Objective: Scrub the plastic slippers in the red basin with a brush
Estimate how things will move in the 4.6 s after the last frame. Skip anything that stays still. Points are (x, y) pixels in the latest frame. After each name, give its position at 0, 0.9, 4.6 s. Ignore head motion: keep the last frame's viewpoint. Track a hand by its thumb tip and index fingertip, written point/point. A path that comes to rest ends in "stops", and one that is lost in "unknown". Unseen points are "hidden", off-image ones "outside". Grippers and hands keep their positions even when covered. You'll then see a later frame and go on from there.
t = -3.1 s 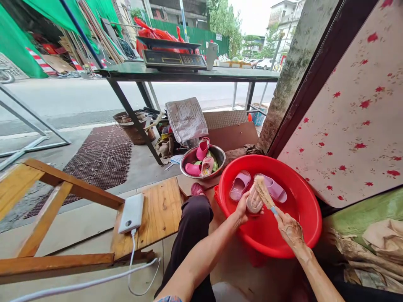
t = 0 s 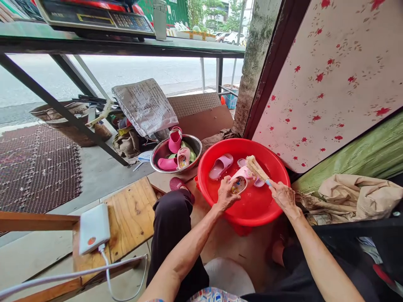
scrub brush with blue handle: (261, 174) (261, 180) (250, 195)
pale pink child's clog: (241, 180) (242, 187) (230, 176)
left hand: (238, 198)/(238, 179) (240, 203)/(240, 185) (229, 178)/(229, 175)
right hand: (270, 186)/(268, 182) (268, 190)/(266, 185) (259, 196)/(260, 199)

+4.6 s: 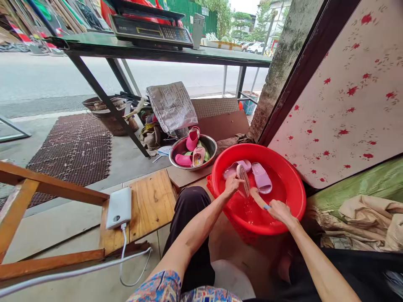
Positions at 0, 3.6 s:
scrub brush with blue handle: (262, 202) (274, 185)
pale pink child's clog: (243, 180) (255, 180)
left hand: (243, 181)/(242, 178) (249, 189)/(250, 184)
right hand: (271, 205)/(271, 208) (275, 195)/(276, 195)

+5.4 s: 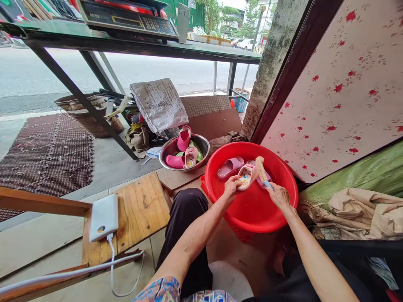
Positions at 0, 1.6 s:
right hand: (268, 187)/(266, 184) (275, 189)/(275, 186)

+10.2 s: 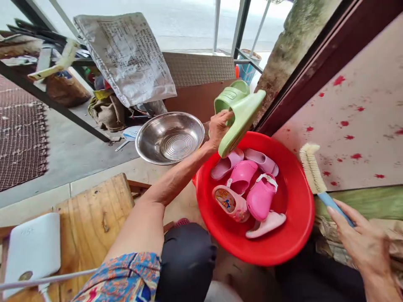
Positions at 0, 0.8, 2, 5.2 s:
scrub brush with blue handle: (322, 189) (308, 201) (296, 207) (289, 205)
pair of green slippers: (239, 113) hidden (279, 253) (279, 253)
lilac slide slipper: (262, 161) (262, 161) (262, 161) (272, 188)
right hand: (334, 208)/(332, 202) (318, 217)/(312, 213) (310, 231)/(302, 223) (294, 223)/(287, 218)

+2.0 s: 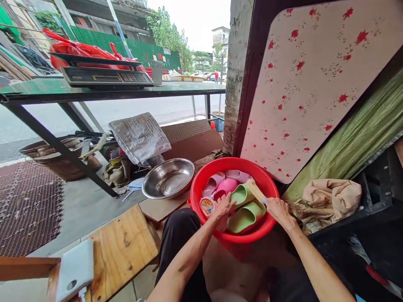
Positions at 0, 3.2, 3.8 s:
lilac slide slipper: (239, 176) (242, 188) (244, 191)
left hand: (235, 202)/(231, 194) (235, 206)/(237, 191) (244, 208)/(237, 189)
right hand: (270, 206)/(268, 205) (268, 211)/(265, 211) (262, 212)/(259, 211)

